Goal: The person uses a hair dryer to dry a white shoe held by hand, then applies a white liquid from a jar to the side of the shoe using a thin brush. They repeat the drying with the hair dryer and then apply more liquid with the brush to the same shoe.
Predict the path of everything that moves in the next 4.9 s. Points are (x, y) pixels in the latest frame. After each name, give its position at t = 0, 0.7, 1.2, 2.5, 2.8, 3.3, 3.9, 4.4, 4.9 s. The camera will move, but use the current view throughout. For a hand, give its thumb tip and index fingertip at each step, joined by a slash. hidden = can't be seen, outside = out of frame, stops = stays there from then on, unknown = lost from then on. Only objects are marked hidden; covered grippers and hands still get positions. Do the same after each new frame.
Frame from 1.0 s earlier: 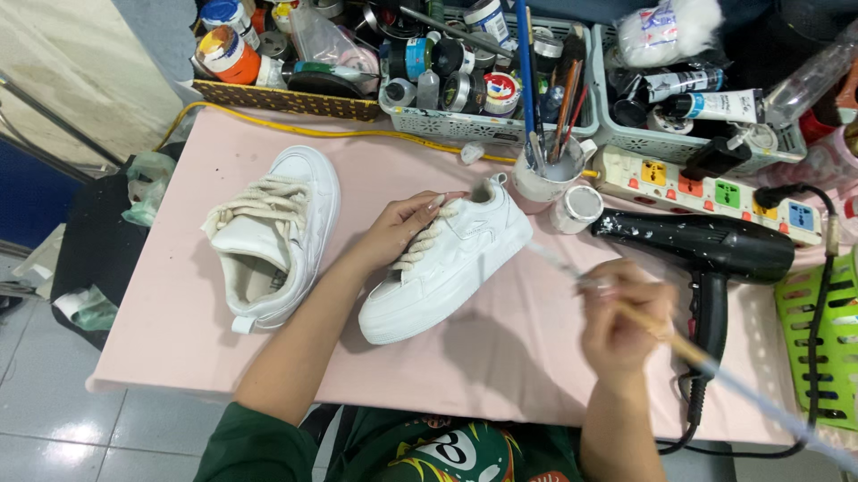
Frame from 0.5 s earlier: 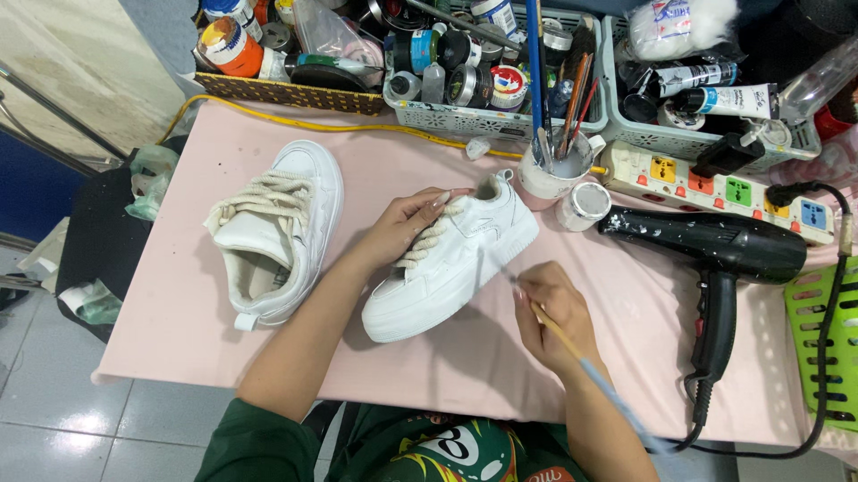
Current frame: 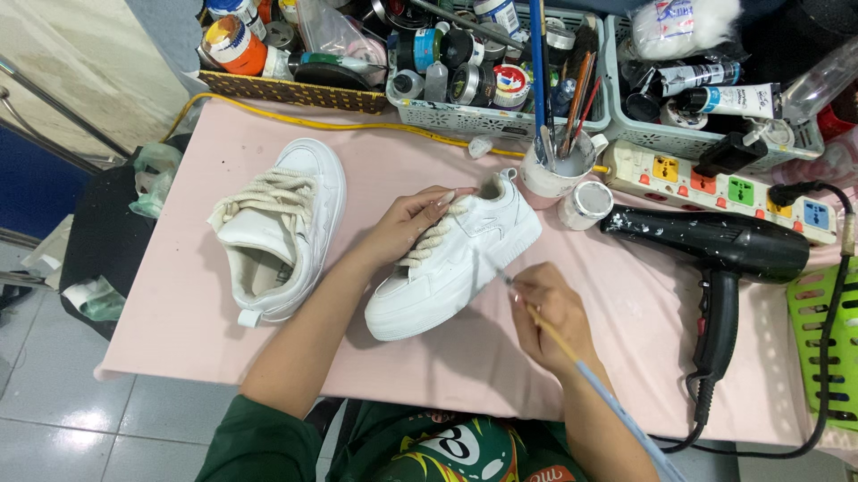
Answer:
thin paintbrush with blue and wood handle: (576, 360) (570, 361) (584, 360) (636, 343) (589, 363) (594, 364) (684, 297) (702, 317) (672, 326)
right hand: (515, 288)/(528, 292) (504, 284)/(517, 286) (496, 291)/(509, 293) (523, 297)/(534, 299) (535, 284)/(545, 290) (536, 286)/(547, 289) (585, 257)/(591, 266) (599, 263)/(609, 269) (566, 269)/(575, 273)

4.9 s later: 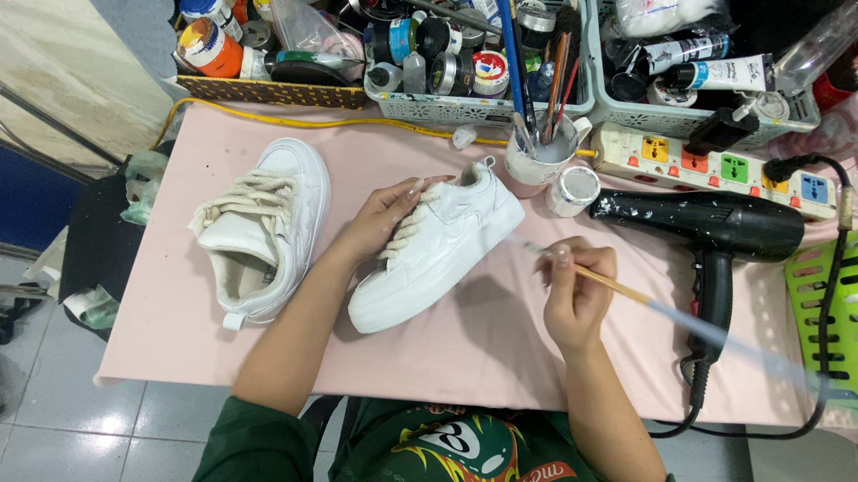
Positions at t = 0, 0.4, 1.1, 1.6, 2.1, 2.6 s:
thin paintbrush with blue and wood handle: (657, 307) (629, 321) (623, 331) (637, 320) (600, 373) (637, 350)
right hand: (549, 254)/(558, 257) (521, 288)/(528, 291) (531, 276)/(540, 281) (538, 277)/(545, 285) (495, 334)/(502, 337) (537, 288)/(547, 296)

